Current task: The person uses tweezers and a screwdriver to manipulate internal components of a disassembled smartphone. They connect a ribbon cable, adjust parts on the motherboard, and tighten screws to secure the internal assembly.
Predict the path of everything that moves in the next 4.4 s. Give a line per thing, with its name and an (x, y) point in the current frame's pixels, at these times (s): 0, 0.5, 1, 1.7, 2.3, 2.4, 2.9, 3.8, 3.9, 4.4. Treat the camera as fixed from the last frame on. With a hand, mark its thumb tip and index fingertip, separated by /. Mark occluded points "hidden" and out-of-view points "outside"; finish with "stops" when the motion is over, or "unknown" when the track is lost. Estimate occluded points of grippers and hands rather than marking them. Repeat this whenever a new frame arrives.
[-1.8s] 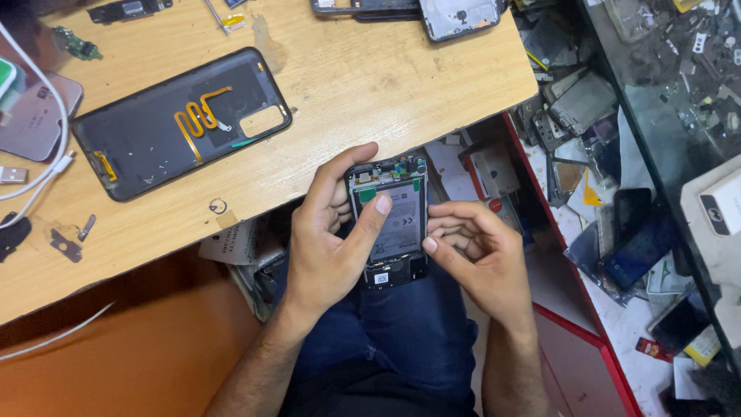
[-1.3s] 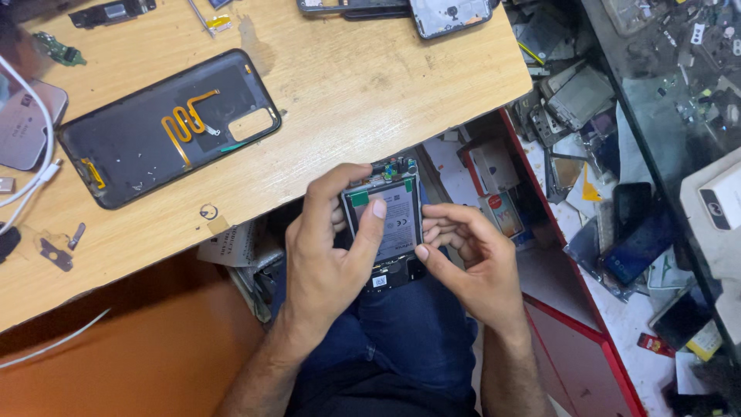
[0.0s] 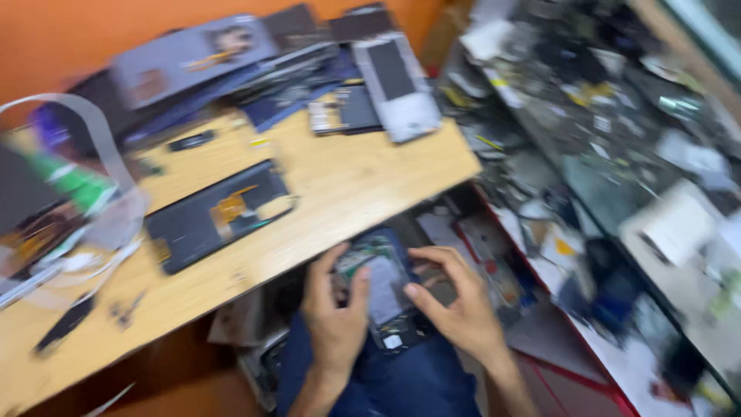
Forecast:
opened smartphone with exposed battery: (382, 292) (339, 283) (359, 271) (363, 276) (363, 277) (363, 277) (363, 277) (363, 277) (360, 277) (366, 278)
metal tweezers: hidden (701, 249) (610, 283) (450, 343) (442, 334) (441, 335) (440, 335) (447, 333) (460, 324) (450, 268)
left hand: (363, 268)/(339, 243) (334, 249)/(299, 226) (345, 241)/(319, 210) (371, 270)/(333, 227) (372, 265)/(359, 237) (371, 265)/(359, 237) (372, 266)/(360, 236) (382, 259)/(317, 222) (382, 253)/(323, 227) (381, 244)/(331, 230)
right hand: (412, 287)/(416, 254) (705, 290)/(714, 283) (708, 286)/(709, 284) (426, 320)/(437, 309) (415, 306)/(424, 299) (415, 306)/(424, 299) (416, 306)/(426, 298) (422, 308)/(433, 298) (430, 299)/(441, 288) (419, 253)/(426, 241)

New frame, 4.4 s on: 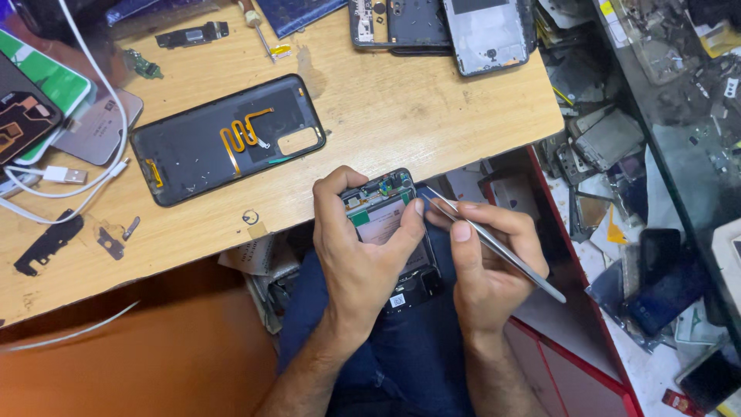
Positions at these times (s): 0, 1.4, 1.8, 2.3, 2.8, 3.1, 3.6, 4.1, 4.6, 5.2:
opened smartphone with exposed battery: (394, 241) (419, 250) (429, 254) (426, 256) (423, 258) (422, 265) (424, 274) (424, 273) (422, 269) (415, 267)
metal tweezers: (496, 244) (514, 220) (518, 216) (514, 219) (512, 229) (512, 247) (509, 263) (502, 247) (492, 244) (491, 241)
left hand: (416, 203)/(360, 178) (439, 228)/(413, 186) (423, 225)/(430, 194) (426, 230)/(433, 214) (431, 240)/(430, 218) (430, 250)/(420, 228) (427, 260)/(417, 242) (428, 263)/(419, 242) (423, 263)/(421, 246) (435, 259)/(418, 243)
right hand: (461, 221)/(471, 208) (459, 226)/(459, 208) (467, 220)/(467, 208) (458, 220)/(462, 208) (452, 226)/(459, 214) (447, 238)/(457, 227) (442, 249)/(451, 238) (448, 244)/(454, 232) (450, 236)/(452, 229) (453, 234)/(454, 230)

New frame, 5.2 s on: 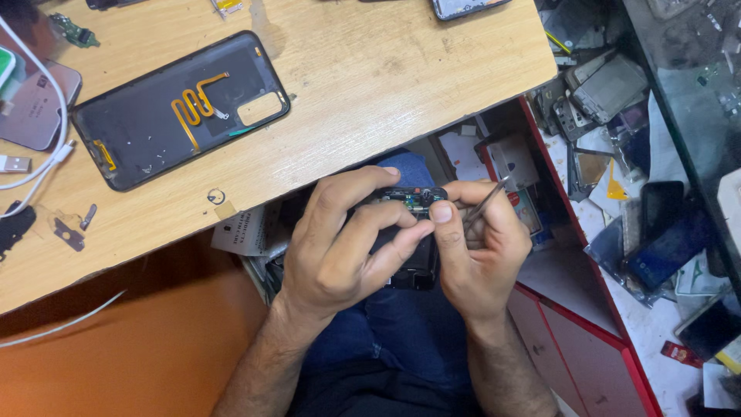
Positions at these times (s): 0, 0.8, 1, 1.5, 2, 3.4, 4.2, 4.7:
metal tweezers: (482, 206) (481, 204) (478, 203) (476, 188) (473, 186) (480, 200) (475, 207) (470, 206)
left hand: (423, 228)/(402, 213) (397, 215)/(400, 203) (397, 209)/(393, 198) (405, 209)/(408, 196) (413, 199)/(408, 181) (411, 212)/(392, 182) (416, 209)/(394, 179) (417, 204)/(395, 180)
right hand: (441, 201)/(443, 197) (436, 201)/(440, 195) (435, 201)/(440, 194) (436, 191)/(438, 182) (433, 192)/(435, 181) (439, 211)/(448, 192) (438, 206)/(445, 189) (436, 207)/(440, 189)

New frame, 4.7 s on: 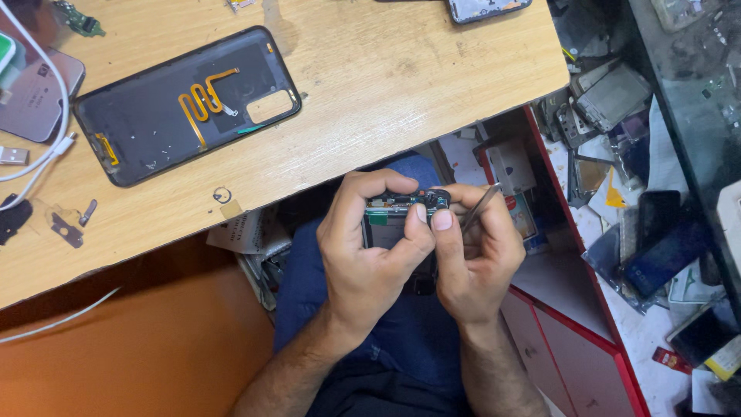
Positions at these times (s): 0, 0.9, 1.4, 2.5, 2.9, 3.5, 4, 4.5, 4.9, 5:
opened smartphone with exposed battery: (403, 239) (418, 240) (415, 239) (414, 242) (413, 243) (417, 243) (449, 220) (415, 157) (403, 167) (406, 166)
metal tweezers: (476, 211) (489, 196) (481, 196) (486, 201) (486, 205) (492, 204) (442, 309) (475, 287) (512, 262) (503, 273)
left hand: (424, 207)/(403, 183) (419, 212)/(410, 167) (416, 206)/(413, 172) (421, 207)/(412, 180) (421, 209)/(411, 187) (414, 215)/(412, 182) (430, 261)/(373, 230) (402, 230)/(377, 199) (400, 229)/(393, 205) (403, 230)/(396, 206)
right hand: (441, 211)/(446, 192) (440, 201)/(453, 179) (437, 202)/(448, 171) (438, 206)/(450, 177) (439, 211)/(449, 182) (441, 207)/(458, 174) (441, 250)/(460, 236) (424, 164)/(443, 138) (422, 242)/(464, 183) (417, 240)/(457, 192)

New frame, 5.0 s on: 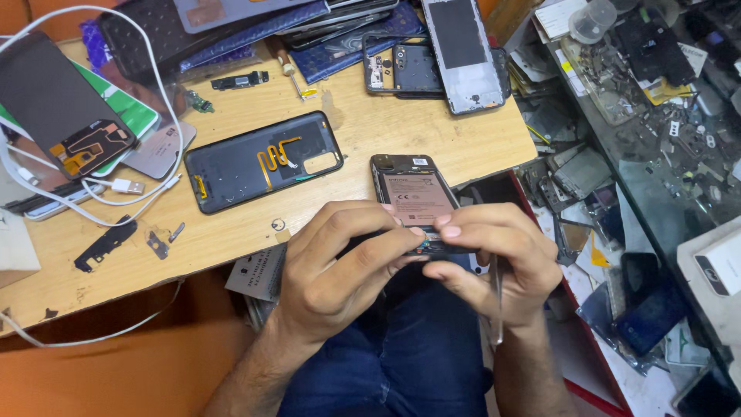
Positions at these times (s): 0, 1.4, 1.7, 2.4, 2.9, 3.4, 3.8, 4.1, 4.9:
metal tweezers: (496, 292) (467, 314) (463, 318) (467, 320) (472, 325) (477, 326) (480, 332) (477, 330) (482, 334)
left hand: (416, 256)/(413, 231) (401, 271)/(397, 241) (394, 269)/(395, 245) (400, 271)/(397, 239) (399, 272)/(400, 241) (396, 260)/(406, 242) (398, 266)/(409, 246) (395, 268)/(407, 252) (396, 270)/(395, 250)
right hand: (426, 267)/(457, 228) (424, 267)/(444, 254) (420, 271)/(442, 256) (409, 275)/(427, 261) (408, 276)/(428, 262) (410, 279)/(429, 264) (410, 275)/(428, 268) stops

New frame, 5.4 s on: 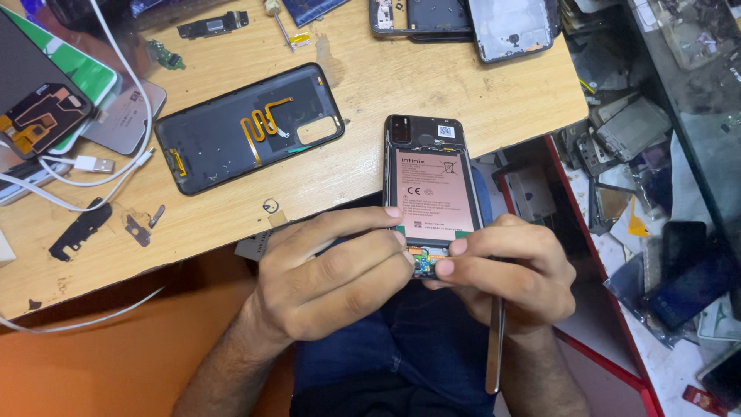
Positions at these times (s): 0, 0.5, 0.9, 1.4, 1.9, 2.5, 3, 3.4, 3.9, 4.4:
opened smartphone with exposed battery: (432, 196) (431, 200) (460, 221) (452, 156) (434, 137) (426, 123) stops
metal tweezers: (496, 336) (487, 340) (494, 376) (408, 268) (397, 245) (413, 207) (430, 206) (420, 317) (380, 288) (372, 311)
black plastic speaker cover: (81, 228) (81, 228) (81, 228) (81, 228) (81, 228) (81, 228) (88, 230) (166, 271) (12, 316) (214, 339)
white charging cable: (29, 189) (29, 189) (29, 189) (29, 189) (29, 189) (29, 189) (29, 189) (30, 184) outside (70, 169)
left hand: (409, 269)/(408, 257) (405, 276)/(393, 300) (425, 302)/(412, 320) (369, 208)/(374, 190) (371, 200)/(359, 157) (121, 240)/(75, 226) (123, 232)/(93, 214) (184, 261)/(159, 256) (41, 305)/outside (229, 330)/(189, 315)
right hand: (421, 274)/(449, 264) (430, 271)/(448, 275) (453, 300)/(466, 303) (406, 219)/(401, 213) (385, 204)/(386, 181) (386, 172)/(375, 148) (399, 171)/(394, 146) (372, 273)/(365, 259) (333, 276)/(325, 263) (332, 315)/(322, 295)

